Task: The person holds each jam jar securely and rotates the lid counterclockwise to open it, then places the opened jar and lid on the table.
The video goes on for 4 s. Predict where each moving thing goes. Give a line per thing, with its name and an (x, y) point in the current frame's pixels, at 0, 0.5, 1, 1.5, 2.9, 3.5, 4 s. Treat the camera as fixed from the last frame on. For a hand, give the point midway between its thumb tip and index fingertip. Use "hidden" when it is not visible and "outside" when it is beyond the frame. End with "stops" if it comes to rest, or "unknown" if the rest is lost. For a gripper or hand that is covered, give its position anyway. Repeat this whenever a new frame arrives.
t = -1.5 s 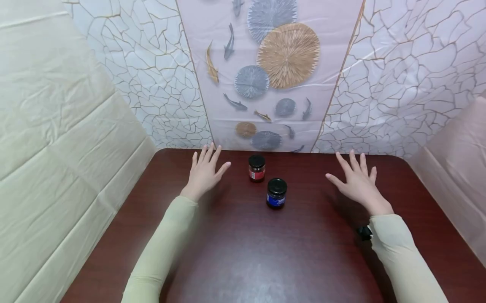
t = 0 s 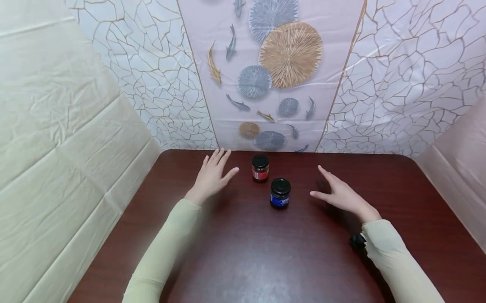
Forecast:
left hand: (239, 159) (249, 160) (253, 163) (254, 165) unknown
right hand: (318, 178) (308, 183) (296, 188) (288, 190) (280, 194) (279, 196) (279, 199)

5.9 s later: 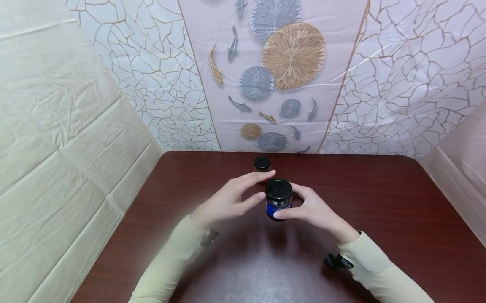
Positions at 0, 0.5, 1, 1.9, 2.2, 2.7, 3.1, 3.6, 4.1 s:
glass jam jar with blue label: (279, 205) (271, 223) (268, 232) (270, 225) (274, 215) (276, 204) (277, 205) (281, 238) (281, 222)
black jar lid with white inside: (279, 189) (269, 209) (265, 218) (265, 213) (265, 206) (267, 194) (267, 196) (272, 221) (270, 211)
left hand: (275, 186) (284, 218) (277, 228) (277, 221) (278, 212) (276, 197) (278, 197) (280, 223) (282, 214)
right hand: (279, 200) (271, 218) (267, 228) (265, 217) (268, 211) (270, 201) (271, 205) (281, 234) (277, 224)

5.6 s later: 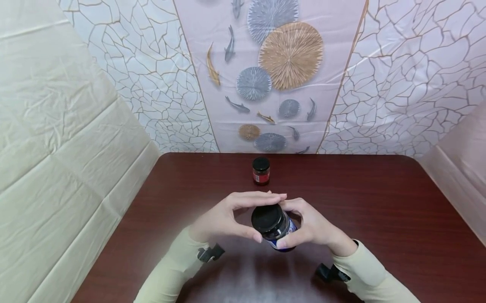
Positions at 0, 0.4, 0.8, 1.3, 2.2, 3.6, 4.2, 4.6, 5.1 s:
glass jam jar with blue label: (278, 231) (274, 232) (275, 227) (276, 221) (275, 211) (272, 227) (276, 217) (278, 212) (280, 212)
black jar lid with white inside: (267, 217) (265, 221) (264, 216) (265, 212) (263, 203) (263, 213) (266, 207) (267, 201) (267, 202)
left hand: (277, 218) (274, 222) (274, 220) (276, 215) (275, 206) (274, 216) (277, 208) (278, 201) (279, 202)
right hand: (274, 228) (272, 231) (272, 229) (273, 223) (268, 209) (272, 224) (273, 216) (273, 208) (273, 209)

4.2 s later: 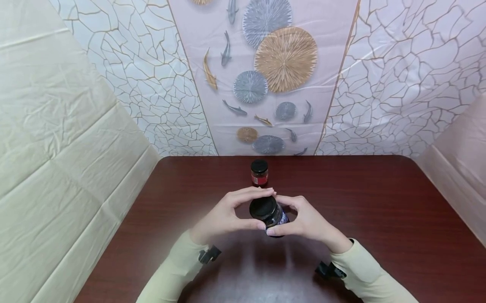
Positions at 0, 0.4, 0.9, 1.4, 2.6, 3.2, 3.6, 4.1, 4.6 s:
left hand: (274, 209) (275, 202) (276, 202) (271, 211) (270, 212) (273, 214) (270, 218) (271, 215) (273, 211)

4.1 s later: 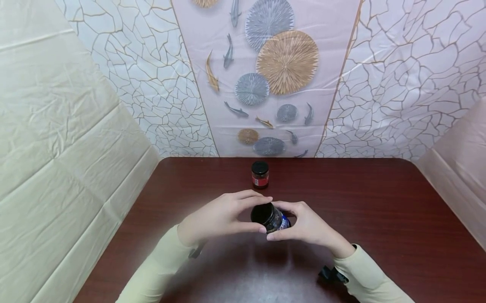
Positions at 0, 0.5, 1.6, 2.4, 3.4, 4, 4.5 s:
glass jam jar with blue label: (275, 221) (276, 220) (292, 207) (320, 201) (348, 194) (356, 197) (357, 199)
black jar lid with white inside: (262, 214) (263, 212) (254, 197) stops
left hand: (272, 216) (274, 212) (265, 198) stops
right hand: (270, 220) (271, 218) (289, 207) (317, 197) (347, 190) (354, 194) (355, 195)

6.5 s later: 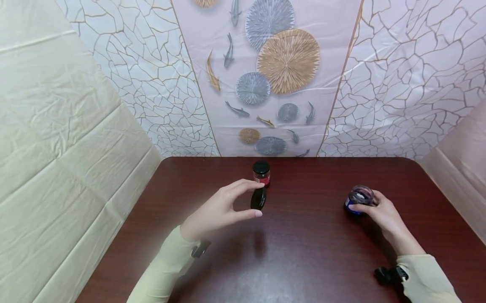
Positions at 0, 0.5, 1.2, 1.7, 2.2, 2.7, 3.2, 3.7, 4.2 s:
black jar lid with white inside: (258, 199) (258, 198) (249, 188) (243, 185) (235, 178) (229, 175) (220, 175) (211, 173) (204, 175)
left hand: (268, 199) (267, 200) (257, 189) (250, 184) (241, 179) (236, 175) (226, 174) (218, 172) (210, 173)

